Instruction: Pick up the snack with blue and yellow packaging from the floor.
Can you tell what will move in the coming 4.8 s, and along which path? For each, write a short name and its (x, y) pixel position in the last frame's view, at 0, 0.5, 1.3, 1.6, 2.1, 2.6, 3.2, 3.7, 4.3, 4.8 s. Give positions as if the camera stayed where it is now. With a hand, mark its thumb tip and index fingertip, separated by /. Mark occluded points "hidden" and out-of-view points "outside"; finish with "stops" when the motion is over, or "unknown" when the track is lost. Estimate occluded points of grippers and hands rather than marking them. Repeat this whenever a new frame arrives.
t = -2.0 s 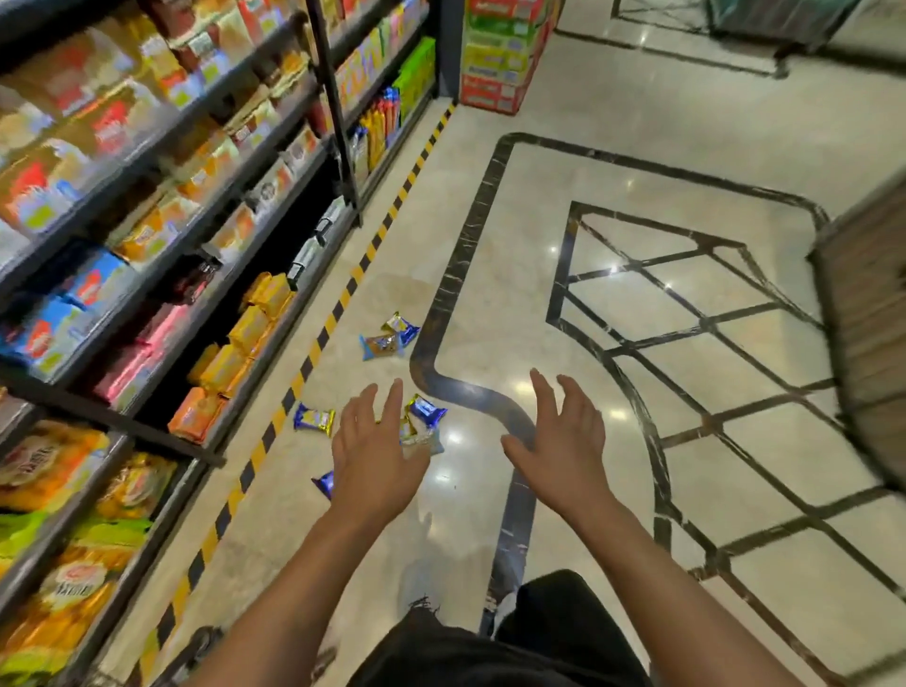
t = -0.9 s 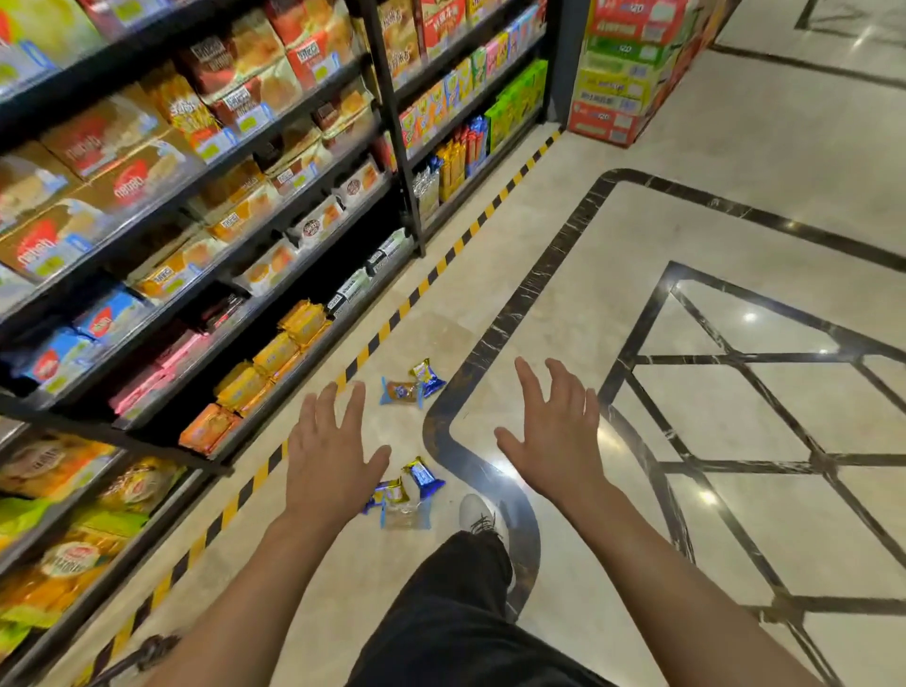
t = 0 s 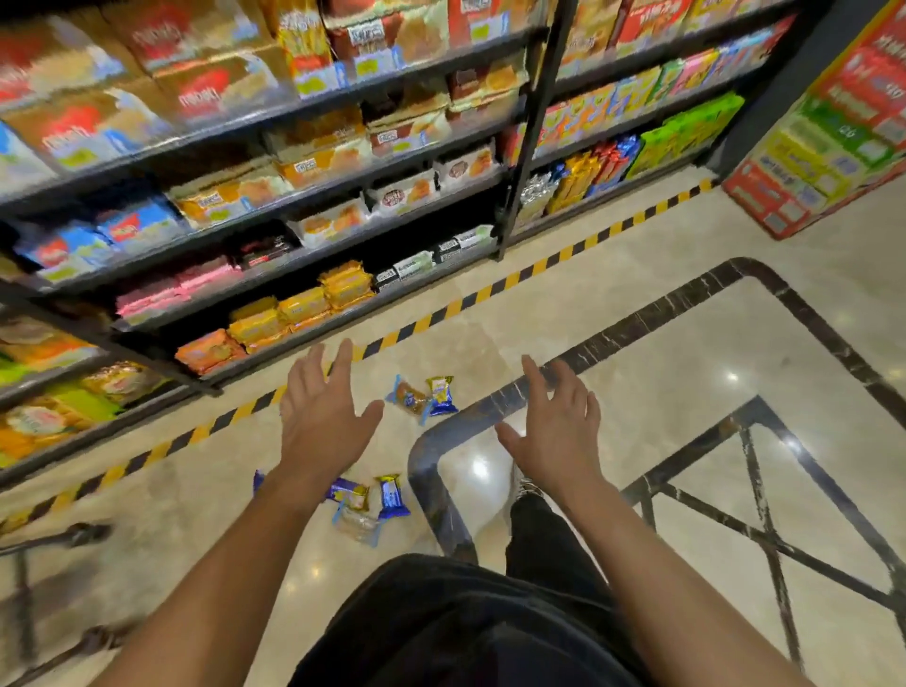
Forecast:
clear bread packet with light blue edges: (409, 398) (409, 398) (409, 398) (409, 398) (409, 398) (405, 391) (409, 382) (394, 342) (299, 266) (253, 248)
blue and yellow snack packet: (440, 395) (440, 395) (440, 395) (440, 395) (440, 395) (436, 392) (437, 377) (424, 330) (363, 230) (313, 184)
left hand: (377, 397)/(341, 340) (414, 350)/(363, 302) (404, 334)/(366, 304) (419, 349)/(390, 328) (422, 387)/(400, 374) (419, 390)/(391, 388) (421, 386)/(392, 375) (408, 343)/(371, 327) (329, 264)/(254, 247) (289, 247)/(176, 244)
right hand: (498, 420)/(530, 358) (502, 323)/(507, 269) (446, 308)/(453, 264) (435, 344)/(440, 313) (436, 380)/(444, 360) (427, 397)/(440, 373) (432, 384)/(437, 360) (416, 332)/(419, 301) (354, 229)/(351, 185) (300, 191)/(269, 128)

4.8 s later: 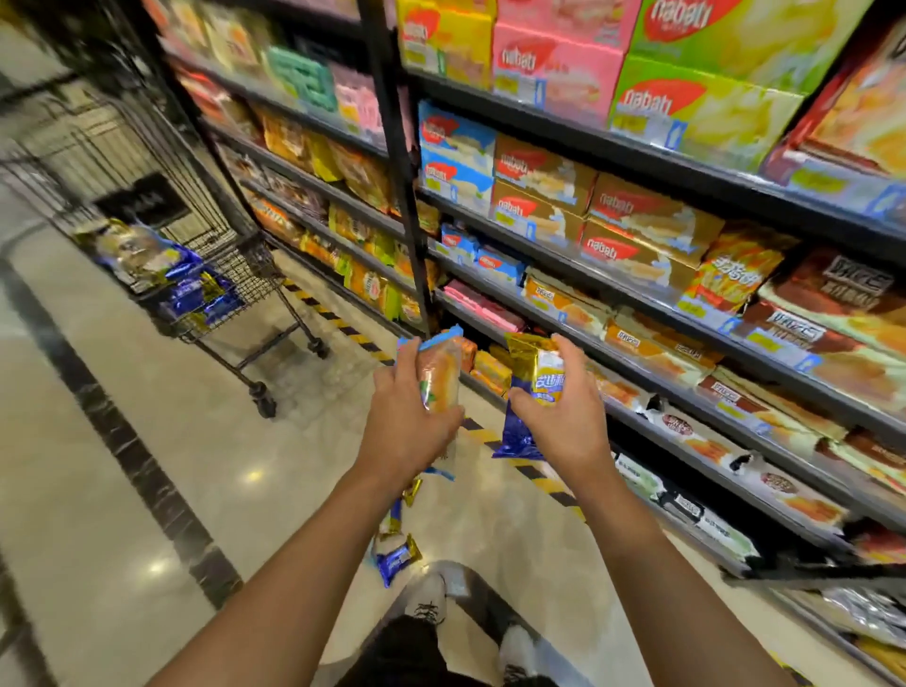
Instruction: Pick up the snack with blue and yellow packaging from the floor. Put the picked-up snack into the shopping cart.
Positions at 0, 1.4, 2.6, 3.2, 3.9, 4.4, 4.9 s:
clear bread packet with light blue edges: (439, 385) outside outside outside outside (2, 206) (100, 212)
blue and yellow snack packet: (532, 392) outside outside outside outside (51, 196) (113, 216)
left hand: (460, 408)/(413, 337) outside outside outside outside outside (87, 216)/(107, 194)
right hand: (514, 389)/(554, 334) outside outside outside outside (52, 200)/(79, 177) (111, 216)/(147, 208)

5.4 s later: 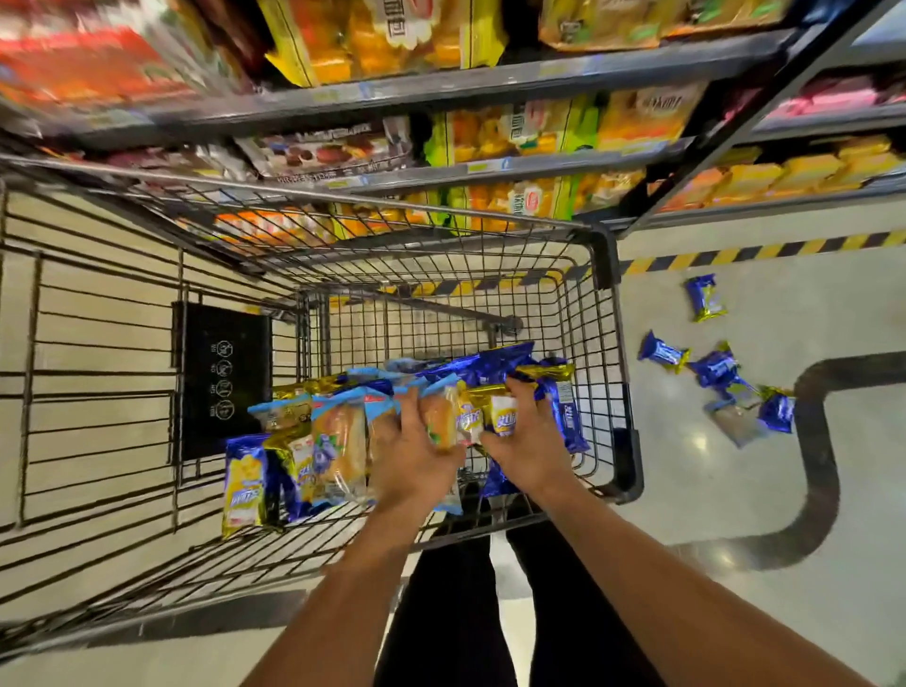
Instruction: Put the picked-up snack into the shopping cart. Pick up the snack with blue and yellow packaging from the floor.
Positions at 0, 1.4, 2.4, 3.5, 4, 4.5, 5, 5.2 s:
clear bread packet with light blue edges: (437, 425) (454, 447) (452, 439) stops
left hand: (471, 439)/(412, 381) (461, 410)/(396, 366) (855, 586)/(873, 477) outside outside outside outside outside
right hand: (479, 430)/(512, 375) (521, 403)/(566, 354) outside outside outside outside outside outside

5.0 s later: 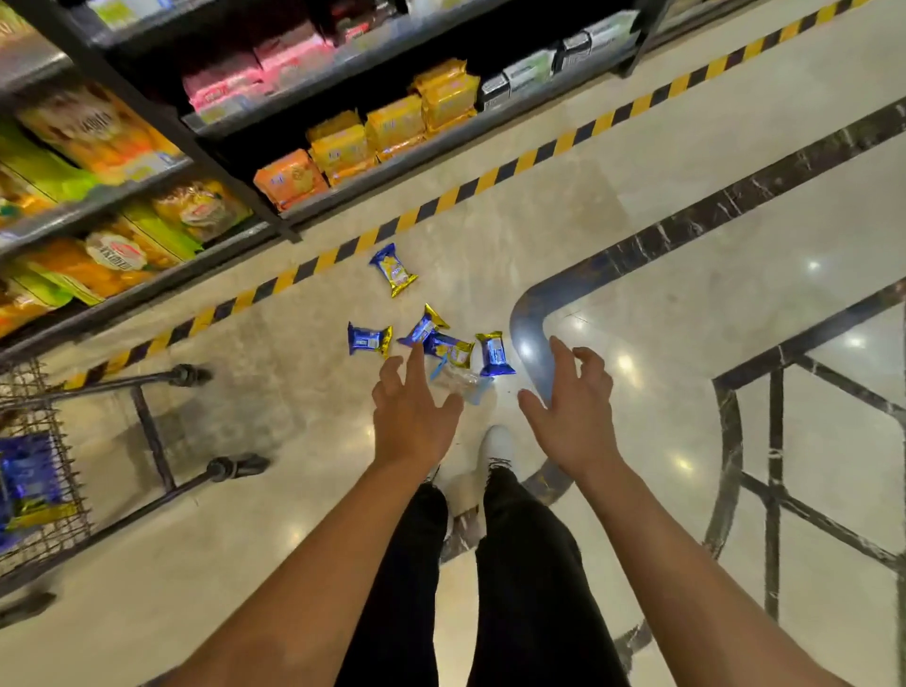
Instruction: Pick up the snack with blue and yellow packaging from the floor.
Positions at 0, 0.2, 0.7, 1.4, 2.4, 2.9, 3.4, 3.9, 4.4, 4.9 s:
clear pale pastry packet with light blue edges: (462, 380) (462, 380) (462, 380) (461, 372) (382, 362) (19, 461) outside outside outside outside
blue and yellow snack packet: (494, 354) (494, 354) (494, 354) (488, 352) (452, 311) (117, 333) outside outside outside outside
left hand: (454, 390)/(415, 339) (463, 387)/(428, 349) (468, 375)/(443, 358) (473, 368)/(442, 358) (391, 368)/(349, 335) (61, 450)/outside outside outside outside outside
right hand: (524, 392)/(556, 339) (512, 377)/(530, 329) (503, 358)/(512, 328) (477, 364)/(487, 333) (450, 330)/(442, 278) (148, 371)/(83, 253) outside outside outside outside

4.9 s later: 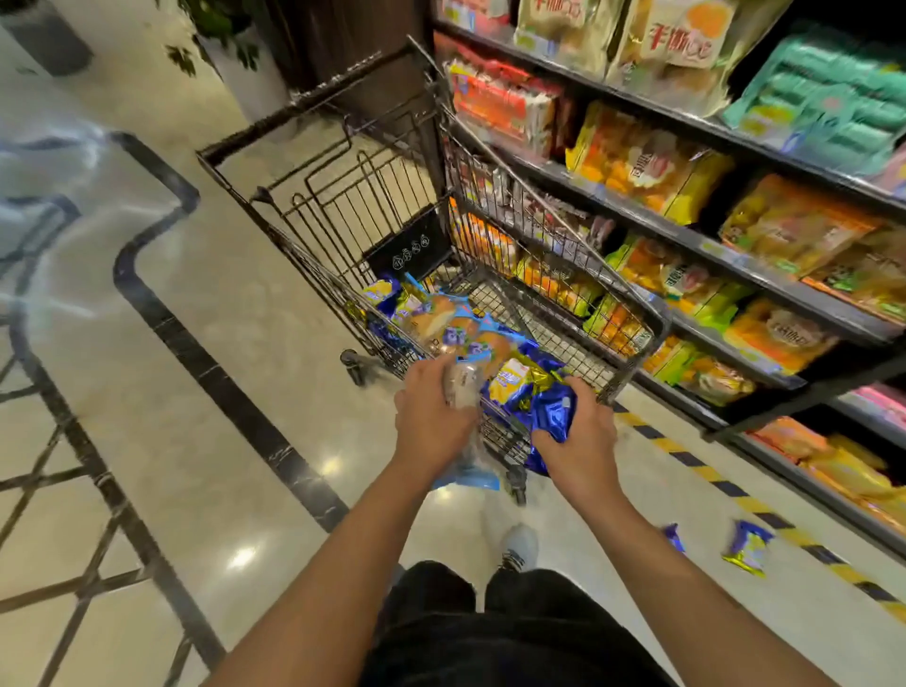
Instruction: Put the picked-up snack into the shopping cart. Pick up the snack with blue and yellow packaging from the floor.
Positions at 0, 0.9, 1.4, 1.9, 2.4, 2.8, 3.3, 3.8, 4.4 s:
clear pale pastry packet with light blue edges: (466, 411) (528, 337) (530, 357) (524, 367) stops
blue and yellow snack packet: (552, 415) (562, 371) (560, 392) (548, 393) (554, 413) stops
left hand: (476, 412)/(454, 358) (530, 344)/(541, 302) (534, 367)/(541, 331) (530, 382)/(536, 336) (552, 333)/(561, 294) (659, 368)/(700, 311) (777, 610)/(866, 558) outside outside
right hand: (539, 430)/(571, 376) (547, 373)/(595, 353) (543, 392)/(586, 382) (532, 390)/(580, 383) (596, 395)/(642, 388) (688, 430)/(769, 429) outside outside outside

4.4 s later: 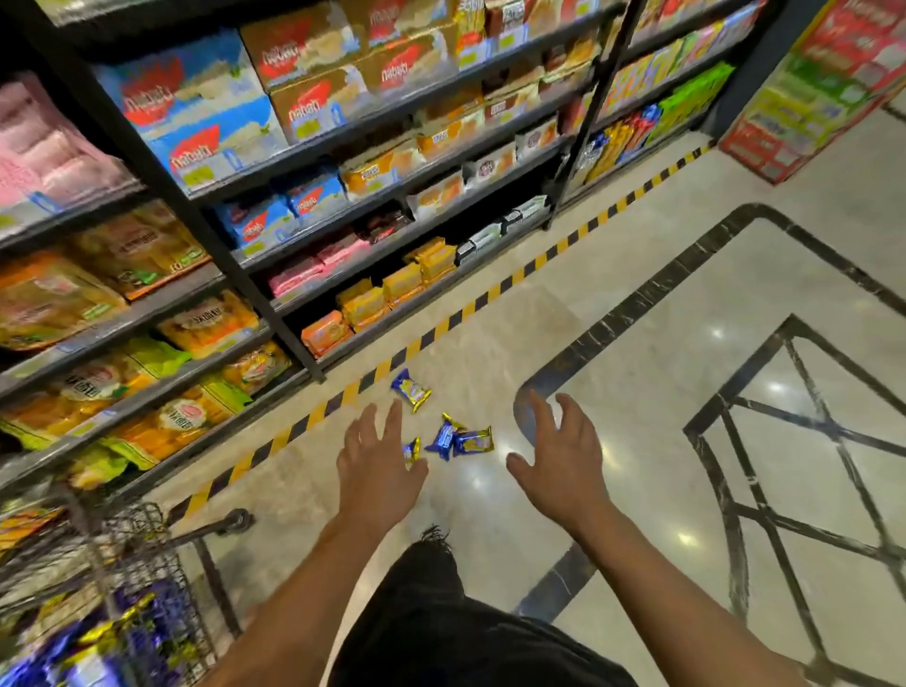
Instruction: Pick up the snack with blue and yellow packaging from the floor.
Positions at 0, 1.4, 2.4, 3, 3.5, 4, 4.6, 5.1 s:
blue and yellow snack packet: (412, 452) (412, 452) (412, 452) (395, 453) (387, 449) (345, 433) (376, 434) (423, 556)
blue and yellow snack packet: (411, 390) (411, 390) (411, 390) (404, 390) (388, 379) (340, 357) (342, 363) (385, 469)
left hand: (421, 451)/(391, 395) (391, 365)/(338, 365) (403, 432)/(379, 447) (401, 446)/(378, 456) (397, 445)/(371, 453) (359, 428)/(324, 441) (391, 424)/(342, 458) (434, 545)/(383, 619)
right hand: (509, 451)/(537, 391) (408, 313)/(381, 280) (408, 394)/(392, 376) (409, 401)/(393, 380) (397, 385)/(372, 371) (351, 362)/(313, 346) (358, 376)/(287, 365) (404, 479)/(308, 489)

